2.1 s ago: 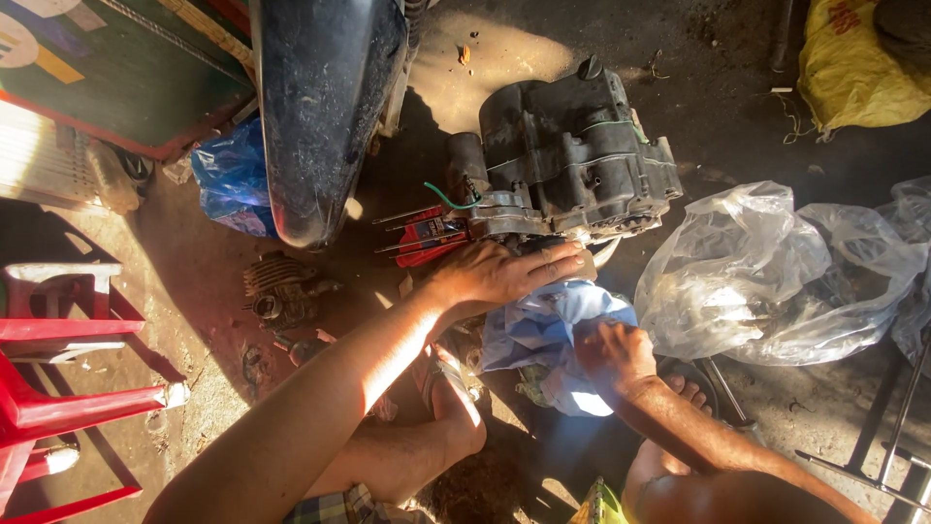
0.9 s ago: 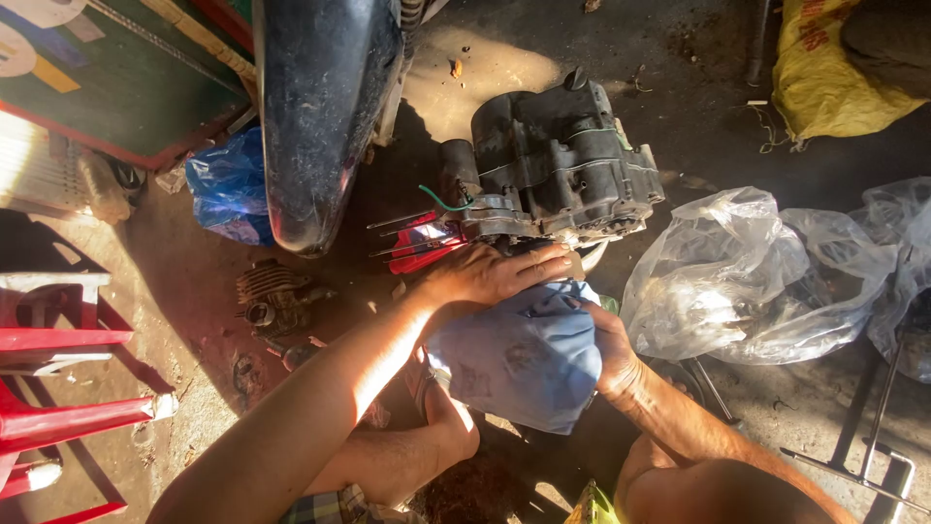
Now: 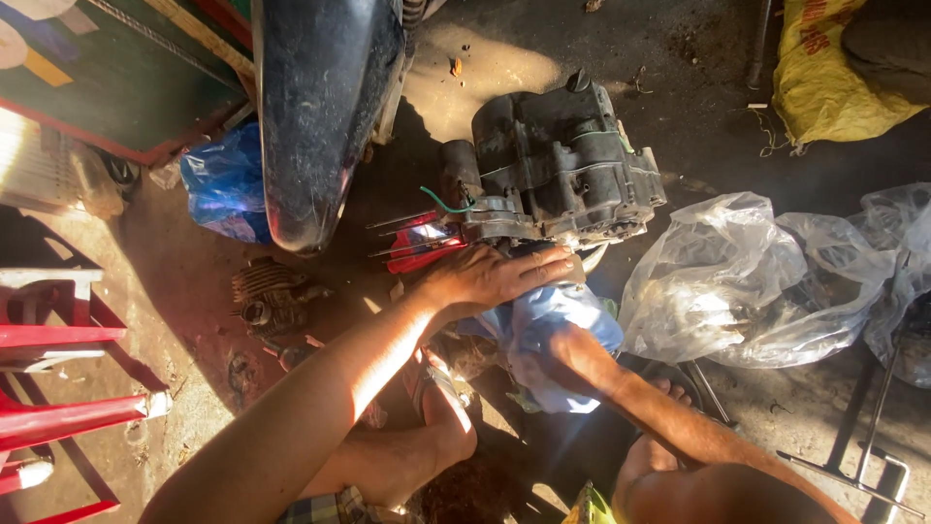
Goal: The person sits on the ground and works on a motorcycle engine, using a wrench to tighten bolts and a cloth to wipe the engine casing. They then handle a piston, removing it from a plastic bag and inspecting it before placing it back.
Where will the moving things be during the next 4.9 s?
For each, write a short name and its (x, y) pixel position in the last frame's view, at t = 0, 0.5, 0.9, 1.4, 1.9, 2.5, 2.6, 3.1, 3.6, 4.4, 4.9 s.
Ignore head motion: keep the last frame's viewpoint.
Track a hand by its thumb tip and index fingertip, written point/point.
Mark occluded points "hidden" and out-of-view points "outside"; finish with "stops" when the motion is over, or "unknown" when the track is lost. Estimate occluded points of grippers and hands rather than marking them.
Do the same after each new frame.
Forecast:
blue cloth: (545, 338) (543, 348) (556, 386) (549, 382) (575, 375) (545, 401) stops
clear plastic bag of small metal parts: (701, 284) (701, 284) (701, 284) (701, 284) (701, 284) (701, 284) (701, 284) (701, 284) (592, 309) (451, 390) (442, 357)
large clear plastic bag: (815, 295) (815, 295) (815, 295) (815, 295) (815, 295) (815, 295) (815, 295) (815, 295) (815, 295) (826, 249) (841, 250)
left hand: (506, 272)/(564, 262) (517, 286)/(572, 262) (551, 400)/(569, 330) (558, 360)/(554, 361) (563, 373)/(569, 338) (396, 426)/(410, 386) (333, 389)/(348, 350) (401, 478)/(407, 442) (491, 402)/(502, 344) (464, 332)/(480, 303) (427, 333)/(439, 314)
right hand: (566, 356)/(565, 339) (544, 353)/(538, 338) (596, 370)/(571, 356) (610, 349)/(610, 355) (631, 425)/(635, 409) (706, 356)/(695, 323) (705, 338)/(705, 295) (731, 282)/(814, 213) (635, 368)/(635, 329) (838, 282)/(877, 259) (873, 268)/(890, 268)

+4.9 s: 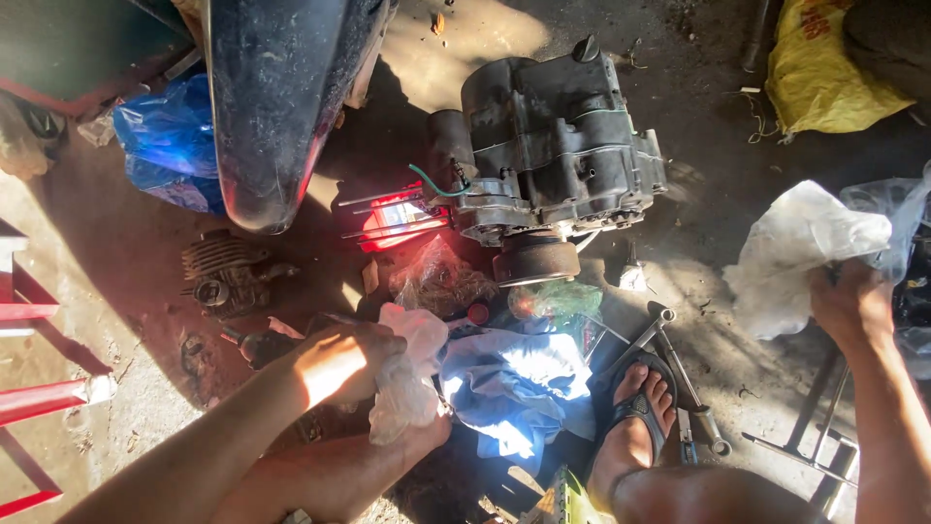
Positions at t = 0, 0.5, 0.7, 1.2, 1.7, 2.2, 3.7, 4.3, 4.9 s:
clear plastic bag of small metal parts: (404, 373) (425, 299) (408, 353) (386, 376) (436, 324) stops
large clear plastic bag: (793, 255) (658, 281) (459, 257) (141, 300) (106, 373) (218, 373) (109, 301) (144, 280) (302, 435)
round metal cover: hidden hidden hidden hidden hidden (266, 316) (348, 209) (347, 198) (412, 299)
small metal sprocket: hidden hidden hidden hidden hidden hidden hidden (281, 252) (200, 254)
left hand: (385, 337)/(397, 315) (425, 359)/(446, 304) (407, 367)/(436, 273) (161, 250)/(250, 219) (230, 232)/(285, 211) (231, 216)/(263, 196) (102, 322)/(89, 290) (276, 250)/(268, 239) (145, 264)/(171, 243)
right hand: (816, 271)/(829, 271) (692, 252)/(668, 222) (522, 243)/(509, 207) (362, 386)/(266, 393) (326, 485)/(297, 454) (281, 345)/(257, 239) (356, 240)/(372, 210) (347, 244)/(352, 206) (415, 325)/(393, 295)

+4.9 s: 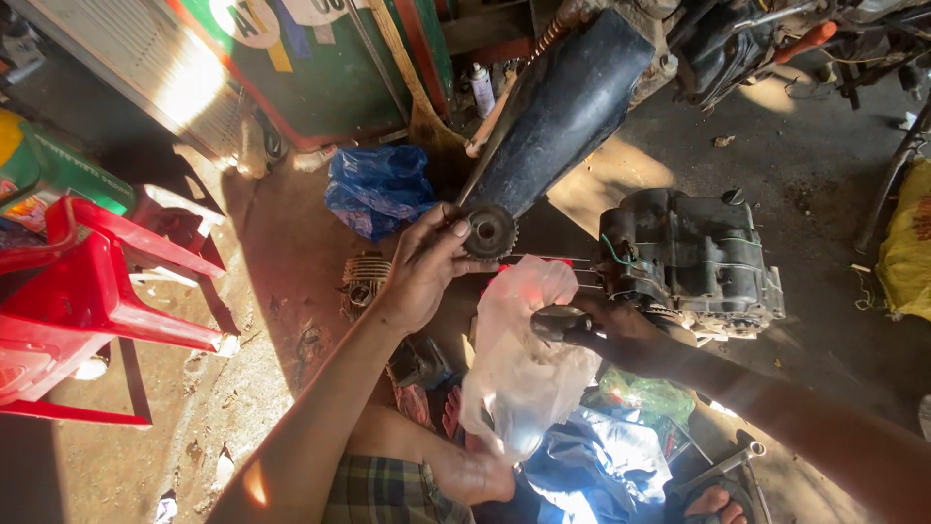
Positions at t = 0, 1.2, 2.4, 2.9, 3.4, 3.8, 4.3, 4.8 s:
blue cloth: (596, 463) (596, 463) (570, 437) (541, 367) (551, 237) (592, 344) (714, 436) (714, 436)
large clear plastic bag: (527, 357) (726, 465) (671, 172) stops
round metal cover: (560, 323) hidden (548, 364) stops
small metal sprocket: (489, 231) (500, 261) hidden hidden hidden hidden hidden hidden
left hand: (461, 226)/(473, 220) (486, 249)/(486, 249) (499, 359)/(513, 345) (531, 339)/(539, 340) (543, 240)/(564, 253) (536, 299)/(535, 281) (504, 250)/(497, 218) (543, 310)/(558, 275)
right hand: (564, 340)/(547, 316) (650, 420)/(644, 413) (602, 484)/(573, 479) (564, 366)/(555, 356) (558, 300)/(561, 215) (596, 361)/(580, 336) (658, 479)/(645, 471) (660, 450)/(653, 446)

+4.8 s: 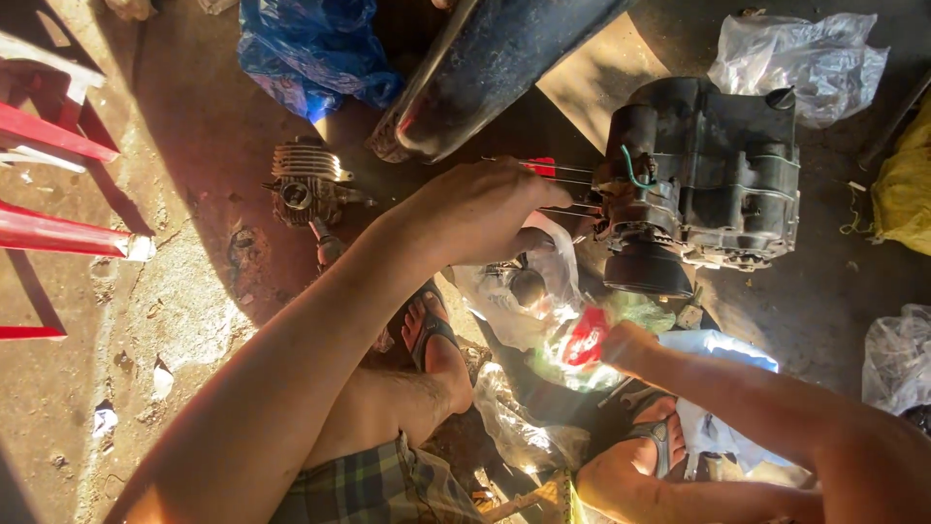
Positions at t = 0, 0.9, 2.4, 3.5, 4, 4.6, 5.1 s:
red and clear plastic packet: (585, 338) (582, 340) (258, 42) (427, 248) hidden hidden hidden
green plastic bag: (608, 338) (620, 340) (496, 381) (643, 332) stops
metal piston: hidden hidden hidden hidden hidden (314, 178) (480, 236)
left hand: (540, 251)/(563, 205) (547, 267)/(578, 230) (329, 23)/outside (478, 194)/(478, 141) (300, 206)/(279, 177) (325, 200)/(309, 158) (459, 267)/(476, 225)
right hand: (626, 360)/(619, 355) (609, 334)/(613, 336) (546, 364)/(531, 356) (541, 213)/(534, 211) unknown

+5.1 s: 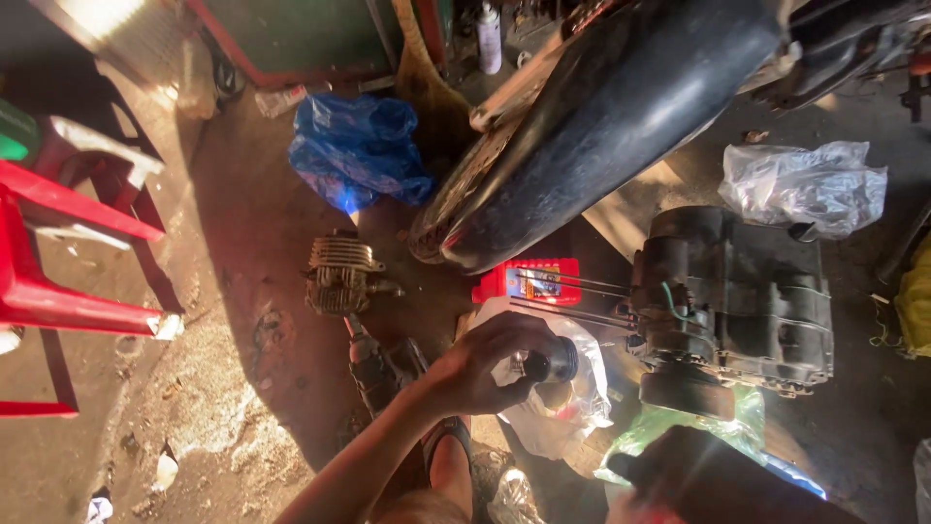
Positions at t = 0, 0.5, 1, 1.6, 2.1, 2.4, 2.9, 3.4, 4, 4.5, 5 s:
red and clear plastic packet: hidden (597, 467) (617, 493) (629, 522) (630, 504) (641, 515) (635, 508) (633, 504) (634, 507) (629, 496) (627, 471)
metal piston: (550, 361) (621, 377) (635, 383) (642, 394) (649, 392) (660, 401) (657, 397) (660, 399) (663, 397) (665, 395) (653, 379)
left hand: (526, 387)/(549, 352) (572, 411)/(631, 416) (617, 446)/(640, 343) (607, 438)/(652, 358) (624, 439)/(668, 380) (635, 444)/(680, 387) (634, 440)/(680, 385) (637, 440)/(682, 394) (639, 442)/(692, 400) (643, 439)/(692, 405) (645, 433)/(659, 349)
right hand: (627, 493)/(612, 475) (631, 418)/(624, 329) (645, 438)/(669, 344) (665, 460)/(667, 339) (661, 437)/(661, 336) (668, 448)/(666, 353) (662, 442)/(661, 350) (662, 443)/(657, 353) (665, 436)/(660, 351) (671, 434)/(658, 346) (649, 436)/(670, 341)

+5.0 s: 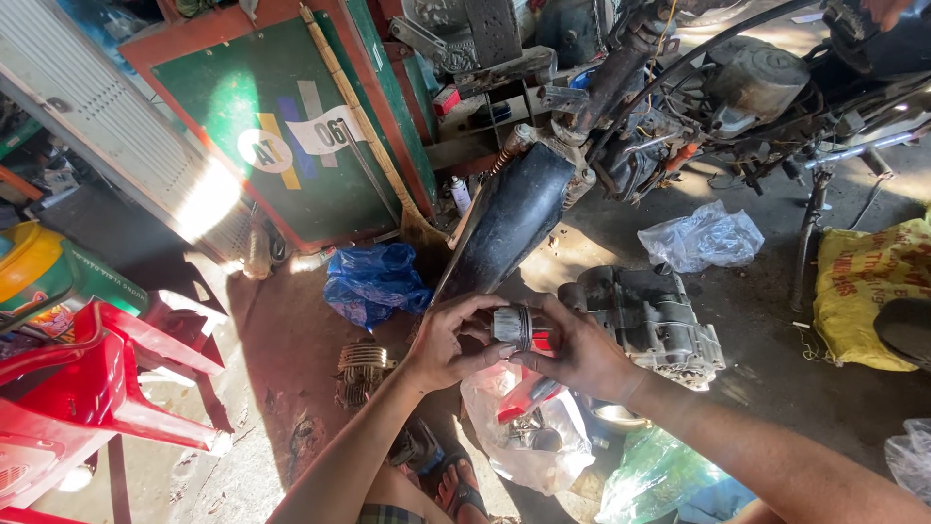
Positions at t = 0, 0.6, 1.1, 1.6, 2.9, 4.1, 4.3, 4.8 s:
left hand: (504, 351)/(504, 304) (504, 347)/(503, 305) (505, 358)/(507, 304) (504, 360)/(508, 304) (519, 333)/(512, 312) (495, 345)/(504, 291) stops
right hand: (521, 366)/(525, 309) (520, 363)/(522, 308) (524, 361)/(527, 314) (524, 362)/(524, 314) (537, 358)/(537, 314) (539, 349)/(525, 312) (533, 351)/(524, 315) (531, 348)/(525, 314)

